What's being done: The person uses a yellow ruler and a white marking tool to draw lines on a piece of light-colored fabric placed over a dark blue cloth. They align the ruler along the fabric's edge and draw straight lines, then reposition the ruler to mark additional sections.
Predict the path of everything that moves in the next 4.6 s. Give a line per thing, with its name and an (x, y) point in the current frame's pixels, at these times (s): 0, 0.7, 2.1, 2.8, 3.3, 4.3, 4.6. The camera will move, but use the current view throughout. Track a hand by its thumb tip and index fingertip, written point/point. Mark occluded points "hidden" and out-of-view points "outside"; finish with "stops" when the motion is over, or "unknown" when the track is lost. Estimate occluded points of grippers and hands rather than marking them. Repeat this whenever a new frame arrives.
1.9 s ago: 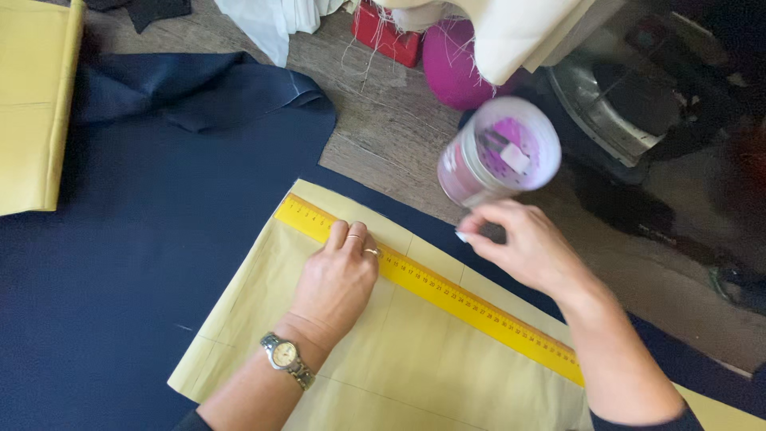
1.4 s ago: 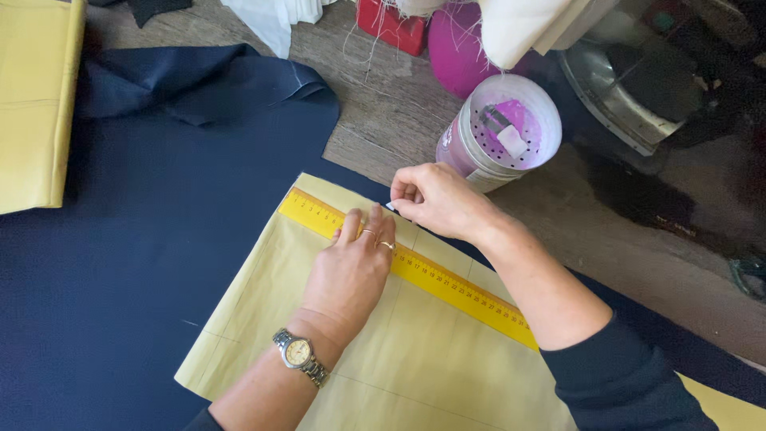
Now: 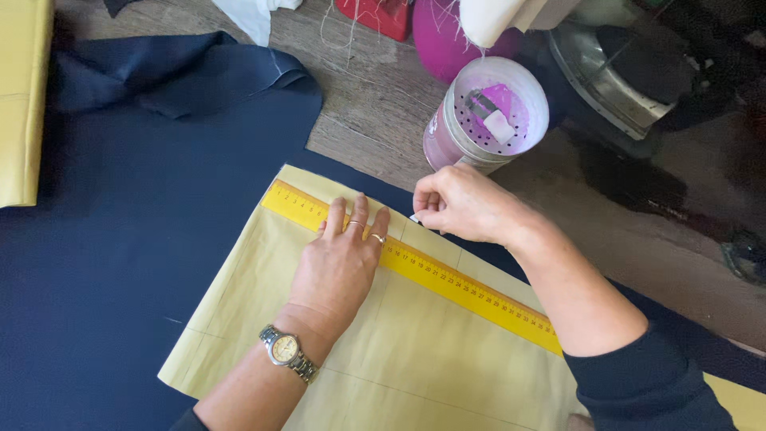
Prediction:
small white tailor's chalk: (415, 218) (408, 215) (441, 222) (425, 224) (428, 225) (440, 231) (447, 236)
left hand: (360, 248)/(383, 218) (368, 251)/(397, 225) (387, 248)/(395, 238) (412, 268)/(424, 243) (403, 269)/(424, 241) (399, 270)/(433, 246) (403, 272)/(431, 247)
right hand: (427, 215)/(423, 219) (416, 212)/(415, 216) (451, 223)/(450, 224) (433, 224)/(431, 224) (435, 224)/(432, 226) (447, 230)/(445, 233) (457, 232)/(454, 237)

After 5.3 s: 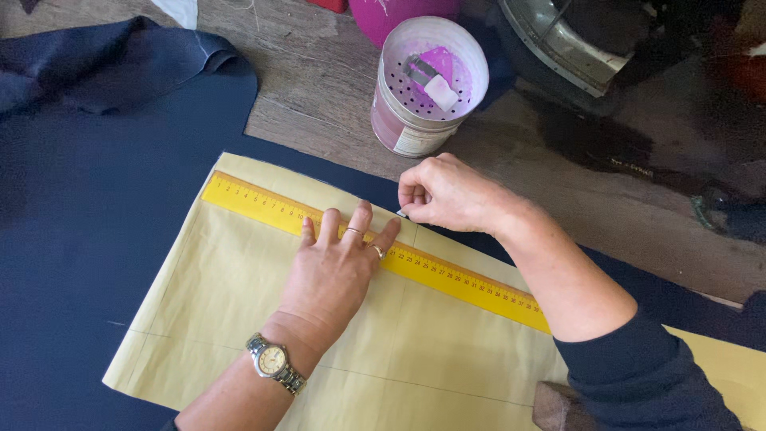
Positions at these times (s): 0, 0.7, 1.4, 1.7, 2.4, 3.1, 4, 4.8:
small white tailor's chalk: (401, 213) (410, 215) (420, 221) (428, 222) (424, 222) (554, 296) (408, 263) (158, 292)
left hand: (363, 259)/(392, 230) (362, 261)/(398, 233) (358, 261)/(399, 232) (366, 257)/(398, 233) (398, 273)/(412, 237) (362, 266)/(360, 227) (268, 308)/(227, 266) (218, 362)/(192, 314)
right hand: (411, 207)/(411, 212) (420, 212)/(419, 217) (428, 220)/(429, 222) (438, 221)/(436, 223) (432, 221)/(433, 222) (561, 299)/(563, 305) (410, 266)/(418, 261) (158, 292)/(153, 279)

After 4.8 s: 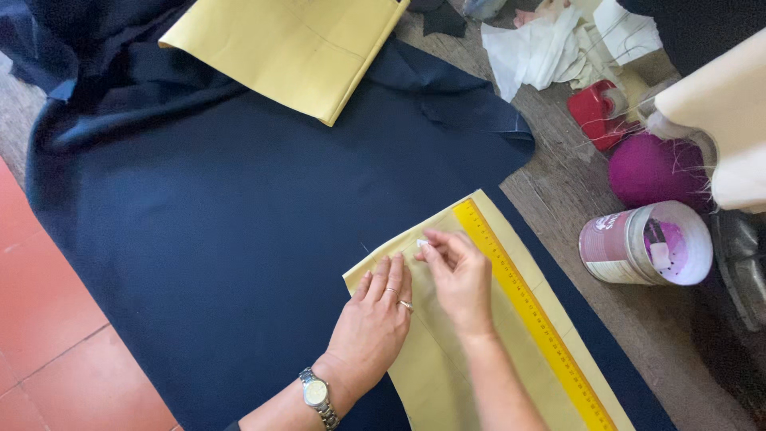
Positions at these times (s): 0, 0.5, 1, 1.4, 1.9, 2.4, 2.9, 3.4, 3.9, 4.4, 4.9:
small white tailor's chalk: (421, 244) (393, 267) (394, 264) (393, 266) (389, 268) (389, 266) (344, 252) (344, 261) (340, 264) hidden hidden
left hand: (400, 310)/(408, 267) (376, 284)/(384, 263) (375, 275)/(362, 277) (359, 271)/(355, 260) (364, 270)/(369, 271) (385, 314)/(378, 282) (385, 322)/(381, 294) stops
right hand: (423, 245)/(422, 235) (396, 268)/(391, 263) (396, 266)/(394, 267) (397, 266)/(393, 268) (391, 270)/(390, 270) (396, 268)/(387, 259) (351, 244)/(347, 248) (343, 254)/(347, 259) (339, 258)/(344, 262) (364, 253)/(368, 252) (361, 250)/(360, 256)

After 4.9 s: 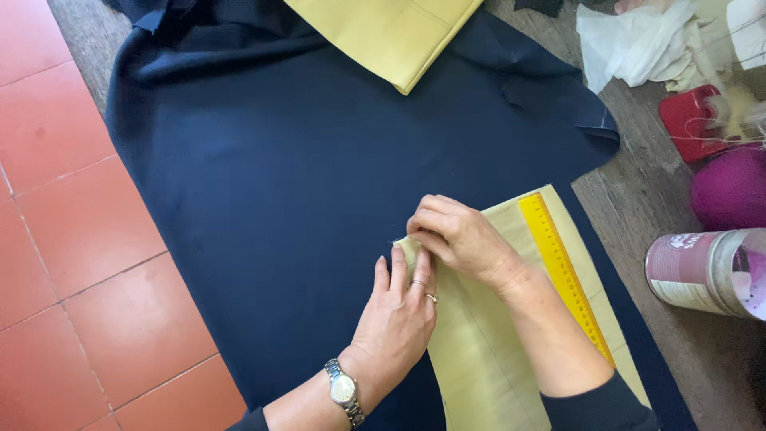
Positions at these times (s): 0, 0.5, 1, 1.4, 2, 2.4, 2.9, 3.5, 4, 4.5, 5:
small white tailor's chalk: hidden hidden hidden hidden (381, 241) (463, 240) (465, 281) (443, 292) (422, 275) (391, 245) (390, 245)
left hand: (426, 308)/(426, 278) (426, 311)/(425, 282) (428, 310)/(422, 291) (425, 310)/(425, 274) (430, 309)/(427, 277) (428, 301)/(429, 266) (416, 277)/(422, 261) (405, 256)/(397, 253) (398, 251)/(413, 247) (395, 247)/(403, 242) (391, 245)/(400, 242)
right hand: (417, 230)/(415, 236) (404, 229)/(407, 237) (402, 231)/(405, 239) (400, 233)/(401, 238) (387, 236)/(390, 240) (465, 246)/(466, 239) (464, 289)/(460, 272) (443, 295)/(448, 285) (425, 277)/(427, 269) (397, 250)/(400, 247) (396, 254)/(394, 250)

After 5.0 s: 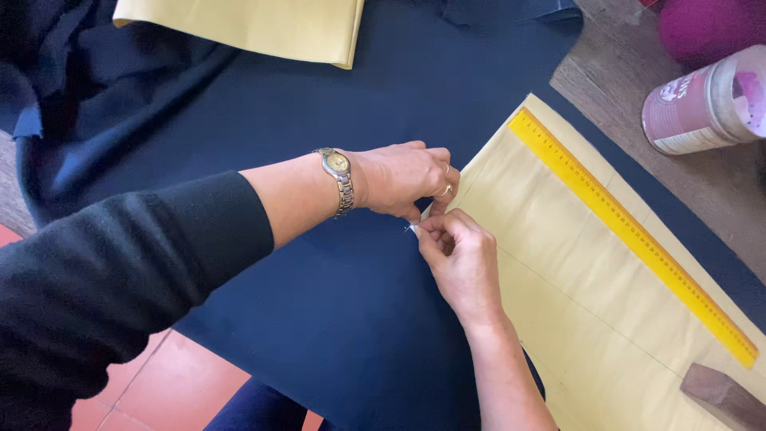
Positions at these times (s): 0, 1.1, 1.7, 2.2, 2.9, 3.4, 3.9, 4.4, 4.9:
small white tailor's chalk: (414, 227) (540, 315) (534, 320) (521, 323) (514, 322) (525, 331) (521, 329) (533, 343) (527, 338)
left hand: (413, 225)/(422, 219) (418, 225)/(433, 220) (517, 303)/(520, 300) (500, 310)/(510, 294) (499, 307)/(511, 292) (504, 317)/(512, 296) (505, 319)/(518, 294) (506, 320)/(519, 298) (511, 326)/(518, 304)
right hand: (424, 233)/(421, 230) (543, 318)/(546, 312) (536, 326)/(540, 323) (522, 327)/(525, 326) (514, 326)/(518, 327) (525, 334)/(530, 336) (523, 336)/(525, 336) (534, 348)/(539, 349) (527, 342)/(532, 346)

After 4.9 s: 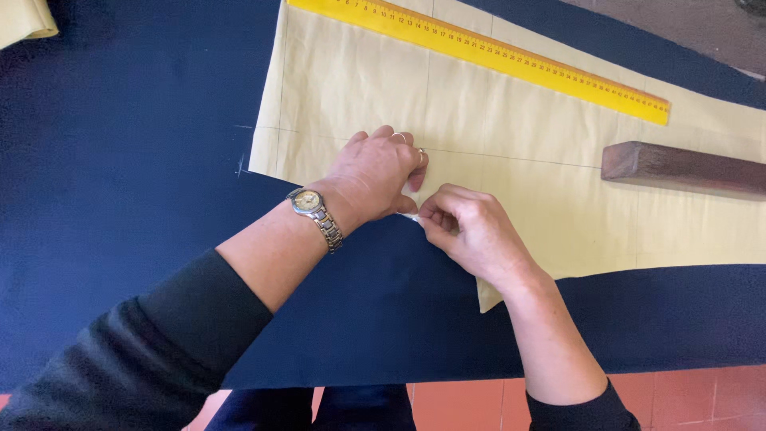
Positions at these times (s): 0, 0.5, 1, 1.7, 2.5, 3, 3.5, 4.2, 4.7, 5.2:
small white tailor's chalk: (418, 218) (434, 224) (427, 221) (447, 227) (487, 227) (481, 240) (457, 231) (467, 251) (461, 239) (469, 249)
left hand: (414, 213)/(408, 189) (411, 209)/(415, 185) (424, 216)/(427, 191) (437, 218)/(440, 198) (446, 219)/(449, 208) (462, 218)/(466, 214) (453, 226)/(471, 213) (456, 233)/(469, 222) stops
right hand: (420, 222)/(426, 223) (437, 226)/(440, 225) (432, 228)/(437, 229) (449, 232)/(454, 231) (490, 231)/(490, 226) (487, 248)/(488, 241) (456, 238)/(461, 241) (469, 250)/(473, 255) (460, 241)/(463, 247) (471, 247)/(474, 253)

